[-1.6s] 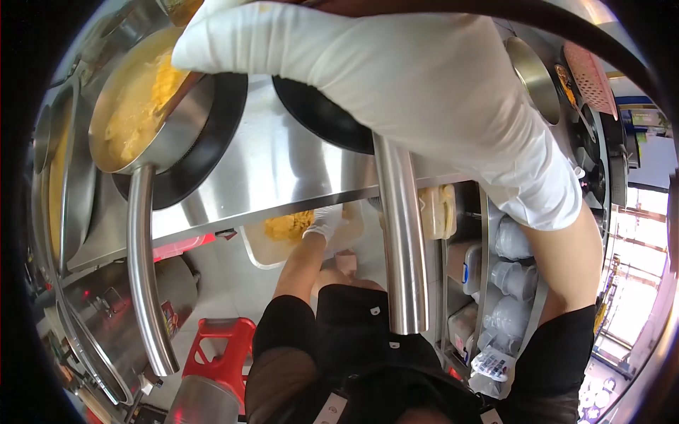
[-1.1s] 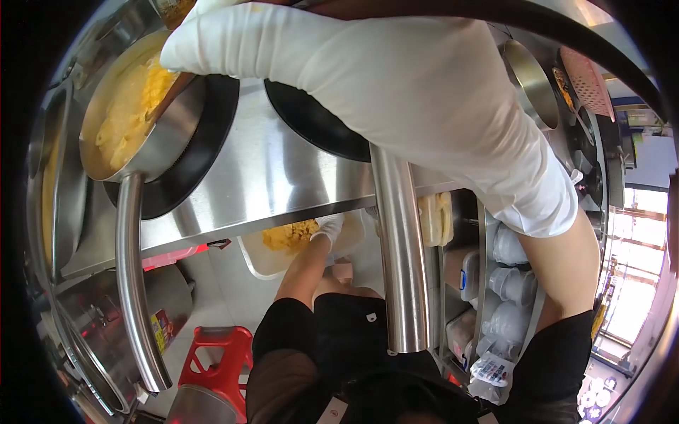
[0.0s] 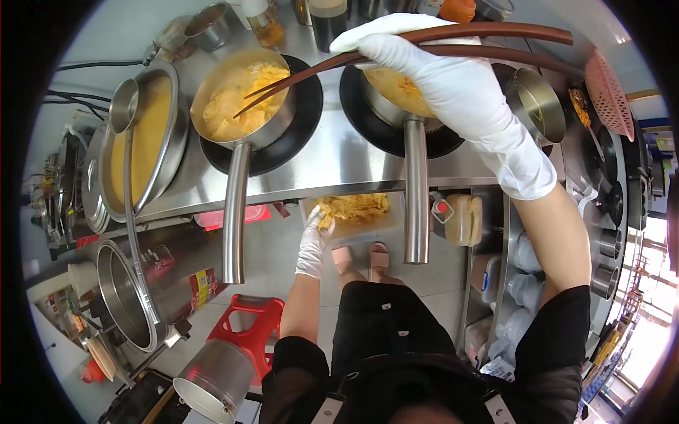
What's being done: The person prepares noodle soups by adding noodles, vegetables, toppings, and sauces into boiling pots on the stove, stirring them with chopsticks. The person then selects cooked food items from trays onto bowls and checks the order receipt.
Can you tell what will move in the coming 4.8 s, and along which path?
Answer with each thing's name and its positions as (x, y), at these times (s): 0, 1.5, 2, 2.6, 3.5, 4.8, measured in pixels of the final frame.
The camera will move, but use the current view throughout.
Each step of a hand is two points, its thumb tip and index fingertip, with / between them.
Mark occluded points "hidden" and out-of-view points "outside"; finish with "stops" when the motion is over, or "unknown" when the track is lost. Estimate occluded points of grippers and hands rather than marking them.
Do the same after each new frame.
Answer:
long brown wooden chopsticks: (377, 51) (612, 150) (567, 147) (546, 131) (549, 133) (272, 60)
handful of yellow tofu skin pieces: (325, 219) (449, 81) (478, 57) hidden hidden hidden
left hand: (321, 212)/(318, 206) (414, 77)/(414, 56) (359, 106)/(365, 84) (329, 304)/(333, 299) (322, 319)/(328, 314) (275, 274)/(280, 271)
right hand: (364, 51)/(352, 53) (637, 173)/(622, 156) (567, 151)/(561, 139) (546, 134)/(539, 122) (542, 128)/(538, 116) (254, 73)/(250, 63)

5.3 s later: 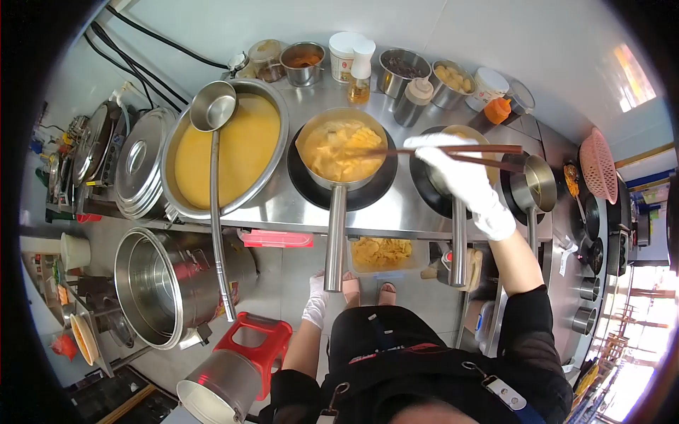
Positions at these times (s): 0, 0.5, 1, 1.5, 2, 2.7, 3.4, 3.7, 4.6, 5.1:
long brown wooden chopsticks: (437, 153) (462, 137) (479, 148) (482, 187) (536, 206) (548, 208) (556, 216) (578, 206) (547, 211) (565, 220)
left hand: (322, 268)/(331, 266) (343, 256)/(349, 256) (344, 249)/(346, 248) (333, 230)/(339, 232) (345, 268)/(348, 270) (376, 278)/(373, 281) (425, 252)/(426, 253) (434, 250)/(432, 252) stops
right hand: (417, 155)/(410, 145) (448, 138)/(442, 134) (459, 149)/(455, 140) (511, 189)/(502, 177) (535, 207)/(533, 200) (549, 205)/(546, 199) (556, 212)/(552, 208) (576, 202)/(572, 199) (543, 209)/(539, 203) (559, 216)/(559, 212)

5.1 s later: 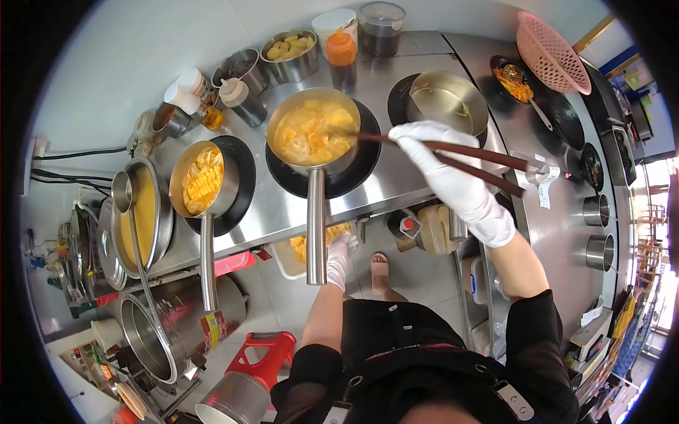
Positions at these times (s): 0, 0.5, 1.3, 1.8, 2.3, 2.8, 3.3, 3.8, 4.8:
long brown wooden chopsticks: (424, 145) (450, 133) (434, 147) (487, 242) (564, 292) (588, 310) (589, 268) (571, 237) hidden
black ribbed bowl: hidden hidden hidden (596, 406) (579, 405) (568, 395) (581, 386) (588, 251) (585, 283)
black ribbed bowl: hidden hidden hidden hidden hidden (566, 394) (586, 385) (574, 245) (581, 232)
left hand: (347, 231)/(350, 233) (341, 226)/(342, 228) (347, 240)/(345, 239) (466, 281)/(474, 263) (572, 279)/(565, 297) (590, 305)/(585, 316) (589, 273)/(584, 287) (577, 249)/(568, 249) unknown
right hand: (403, 144)/(399, 138) (450, 127)/(441, 124) (494, 157)/(479, 156) (512, 241)/(498, 239) (562, 413)/(556, 414) (561, 412)/(563, 412) (580, 405)/(582, 404) (589, 270)/(588, 268) unknown

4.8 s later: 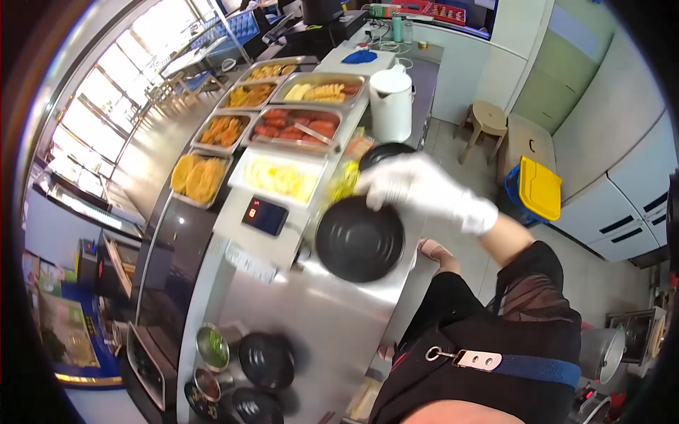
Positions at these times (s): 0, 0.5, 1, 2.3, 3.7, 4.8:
long brown wooden chopsticks: hidden hidden (430, 423) outside outside (196, 245)
blue cloth: (359, 56) (354, 60) hidden hidden (313, 387) (313, 387)
white paper order receipt: outside outside outside outside outside (218, 247)

